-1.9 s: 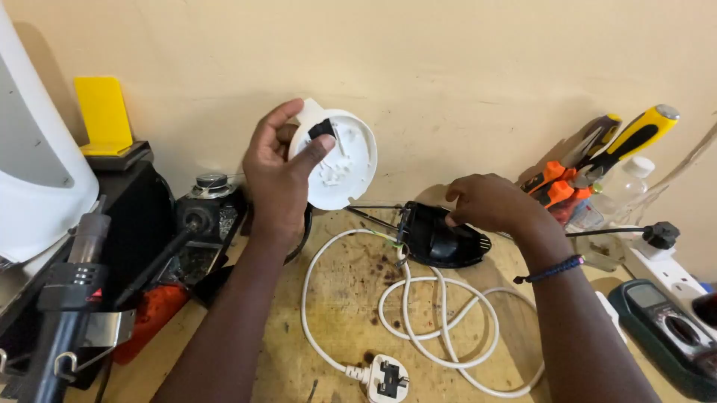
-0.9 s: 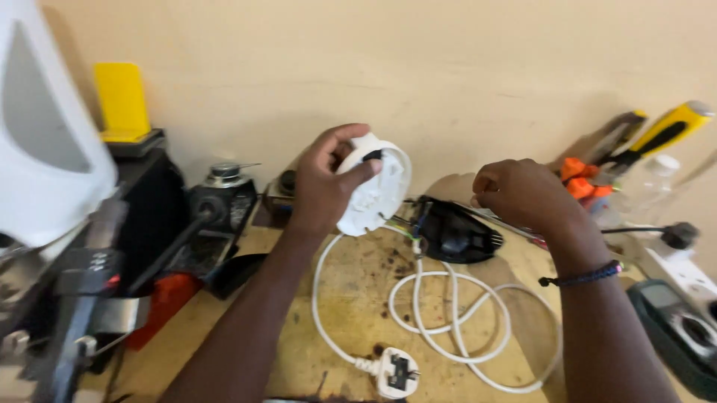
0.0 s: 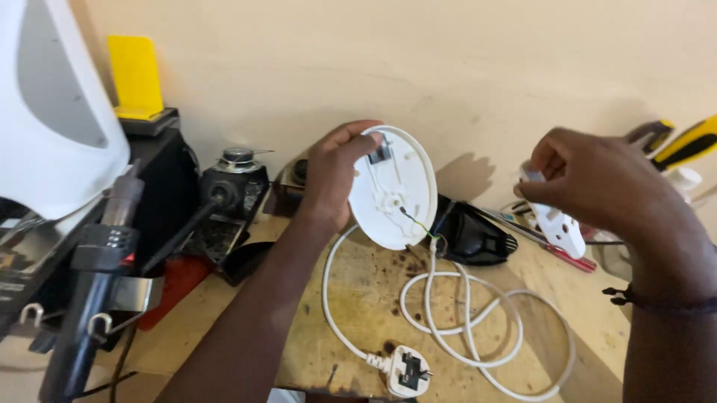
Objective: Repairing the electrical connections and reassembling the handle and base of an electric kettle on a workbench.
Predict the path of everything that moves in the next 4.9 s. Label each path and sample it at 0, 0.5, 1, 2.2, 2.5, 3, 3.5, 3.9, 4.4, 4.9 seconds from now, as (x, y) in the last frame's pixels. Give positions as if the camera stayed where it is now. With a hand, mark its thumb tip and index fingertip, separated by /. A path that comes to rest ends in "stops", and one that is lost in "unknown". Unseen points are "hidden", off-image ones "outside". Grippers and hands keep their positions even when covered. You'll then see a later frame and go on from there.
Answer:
round white kettle base: (393, 188) (360, 207) (366, 205) (368, 211) (371, 207) (379, 198) (377, 179) stops
small white plastic cover: (556, 224) (371, 177) (382, 188) (375, 193) (373, 195) (380, 190) (375, 172) (372, 173) stops
left hand: (380, 139)/(382, 127) (366, 142)/(363, 127) (362, 133)/(373, 132) (374, 130)/(384, 132) (400, 158)/(395, 139) (394, 174)/(390, 135) (382, 155)/(373, 115) (383, 161)/(376, 118) (382, 164)/(376, 122) (382, 165)/(377, 125)
right hand: (517, 191)/(536, 180) (363, 141)/(382, 139) (378, 160)/(400, 155) (366, 170)/(387, 143) (386, 178)/(386, 144) (401, 182)/(410, 153) (379, 191)/(381, 160) (377, 192)/(381, 165) (378, 195)/(381, 169) (366, 213)/(385, 174)

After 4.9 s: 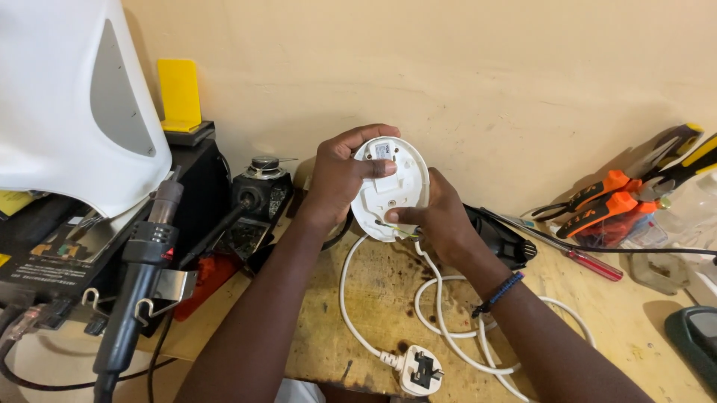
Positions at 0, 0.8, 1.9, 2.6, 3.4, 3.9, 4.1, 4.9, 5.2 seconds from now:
round white kettle base: (390, 189) (394, 200) (400, 209) (408, 207) (403, 218) (402, 218) (400, 216) (393, 195) (393, 197)
small white plastic cover: (387, 184) (389, 196) (401, 205) (408, 201) (403, 212) (401, 213) (398, 211) (389, 191) (389, 192)
red-handled screwdriver: (565, 249) (565, 249) (565, 249) (565, 249) (565, 249) (542, 237) (539, 238) (501, 181) (495, 182)
left hand: (397, 172)/(393, 134) (404, 188)/(402, 148) (419, 196)/(429, 150) (411, 182)/(423, 145) (402, 179)/(418, 162) (398, 174)/(411, 165) (406, 175)/(411, 157) (392, 172)/(406, 143) (392, 173)/(404, 144)
right hand: (382, 218)/(401, 181) (395, 200)/(400, 171) (412, 175)/(416, 160) (422, 164)/(427, 162) (444, 181)/(446, 170) (574, 266)/(568, 252) (556, 249)/(547, 234) (531, 180)/(567, 184) (526, 181)/(561, 184)

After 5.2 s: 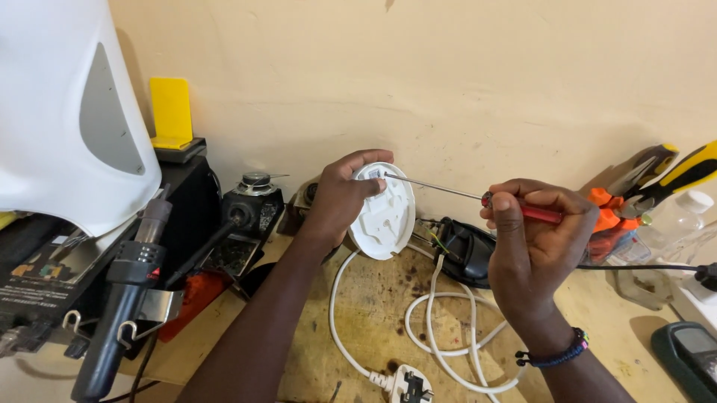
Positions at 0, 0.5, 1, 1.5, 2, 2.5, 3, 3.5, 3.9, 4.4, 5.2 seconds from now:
small white plastic cover: (379, 206) (373, 206) (365, 201) (366, 203) (367, 202) (365, 203) (366, 203) (365, 202) (366, 202) stops
red-handled screwdriver: (477, 198) (438, 184) (426, 194) (424, 188) (401, 188) (422, 179) (432, 178) (430, 168) (432, 173) (453, 177) (438, 187)
left hand: (381, 187)/(393, 159) (373, 187)/(378, 159) (364, 181)/(367, 155) (365, 184)/(368, 156) (365, 182)/(369, 154) (365, 182)/(367, 154) (365, 184)/(367, 157) (364, 185)/(367, 156) (364, 185)/(366, 156) (367, 183)/(370, 149) (370, 183)/(373, 152)
right hand: (509, 196)/(542, 200) (449, 175)/(468, 182) (444, 189)/(461, 186) (443, 193)/(442, 161) (435, 202)/(416, 181) (444, 173)/(430, 157) (447, 155)/(443, 152) (452, 163)/(444, 135) (452, 167)/(443, 142) (475, 166)/(480, 169) (458, 176)/(466, 180)

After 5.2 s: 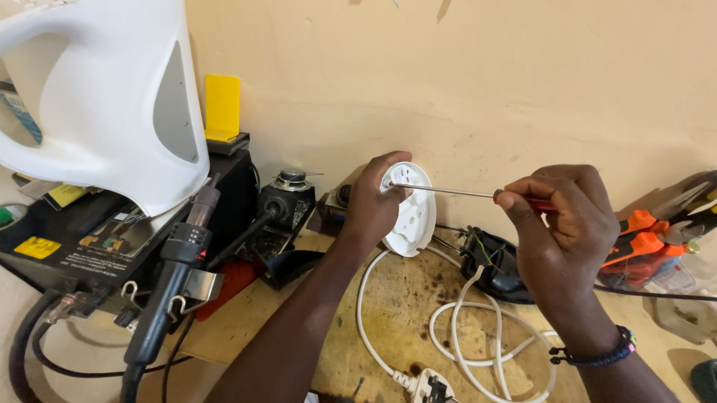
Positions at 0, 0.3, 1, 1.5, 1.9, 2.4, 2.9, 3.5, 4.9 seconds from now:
round white kettle base: (409, 209) (409, 210) (407, 209) (408, 210) (407, 209) (407, 208) (408, 210) (408, 210) (395, 202)
red-handled screwdriver: (488, 196) (485, 204) (467, 207) (476, 199) (466, 199) (468, 196) (477, 196) (468, 199) (449, 216)
left hand: (406, 188)/(412, 158) (404, 188)/(411, 158) (402, 186)/(407, 160) (402, 185)/(406, 160) (402, 185)/(406, 158) (402, 186)/(407, 158) (405, 183)/(406, 159) (410, 182)/(406, 159) (397, 176)/(396, 154)
right hand: (501, 187)/(509, 191) (498, 184)/(511, 198) (477, 219)/(497, 167) (493, 198)/(493, 164) (485, 196)/(480, 171) (484, 186)/(481, 171) (493, 191)/(489, 173) (485, 181)/(484, 178) (461, 219)/(456, 217)

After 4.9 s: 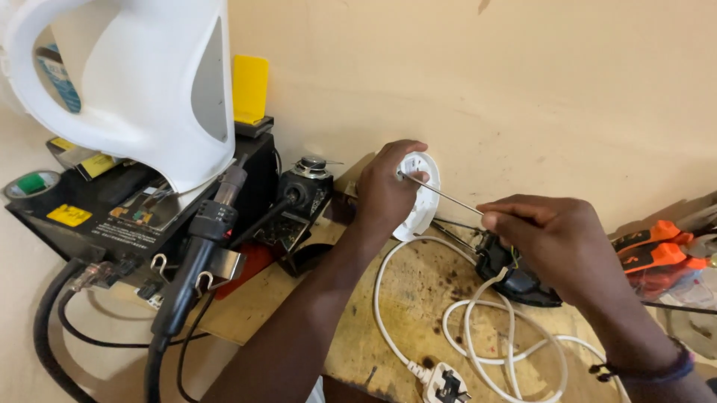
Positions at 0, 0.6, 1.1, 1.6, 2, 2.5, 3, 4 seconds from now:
round white kettle base: (418, 196) (421, 196) (416, 198) (440, 188) (435, 206) (396, 213) (416, 256) (620, 196)
small white plastic cover: (418, 193) (422, 192) (418, 193) (436, 188) (426, 205) hidden hidden (592, 184)
red-handled screwdriver: (479, 213) (471, 222) (484, 224) (534, 201) (579, 248) (637, 333) (642, 314) (642, 314)
left hand: (422, 171)/(423, 149) (425, 173)/(429, 148) (420, 171)/(423, 147) (443, 178)/(454, 151) (442, 195)/(446, 165) (375, 136)/(432, 153) (422, 162)/(449, 212) (487, 214)/(482, 227)
right hand: (488, 218)/(481, 215) (488, 241)/(478, 217) (484, 241)/(486, 219) (537, 219)/(538, 200) (597, 270)/(588, 261) (588, 284)/(582, 275) (463, 212)/(457, 190) (644, 167)/(654, 141)

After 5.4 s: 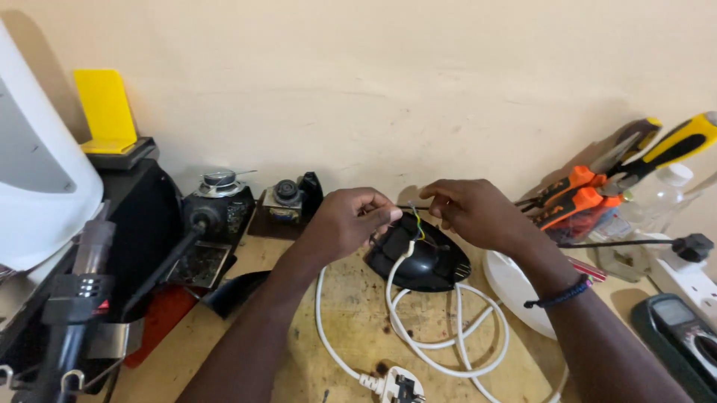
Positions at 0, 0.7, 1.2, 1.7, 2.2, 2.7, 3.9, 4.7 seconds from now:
white power cord with plug: (406, 327) (404, 328) (441, 315) (416, 331) (401, 328) (411, 337) (420, 328) (428, 322)
curved black plastic handle: (252, 282) (252, 282) (252, 282) (245, 290) (453, 154) (435, 158) (398, 186) (320, 185)
black plastic housing: (419, 257) (419, 270) (417, 276) stops
left hand: (393, 211)/(397, 213) (393, 205)/(403, 206) (433, 219)/(443, 219) (409, 234)/(413, 219) (412, 230)/(421, 226) (428, 226)/(427, 192) (414, 200)/(405, 178) (362, 168)/(386, 161)
right hand: (440, 209)/(423, 197) (408, 249)/(397, 216) (433, 194)/(433, 173) (274, 285)/(285, 280) (486, 164)/(412, 158) (434, 194)/(406, 203) (417, 209)/(404, 184) (427, 191)/(407, 193)

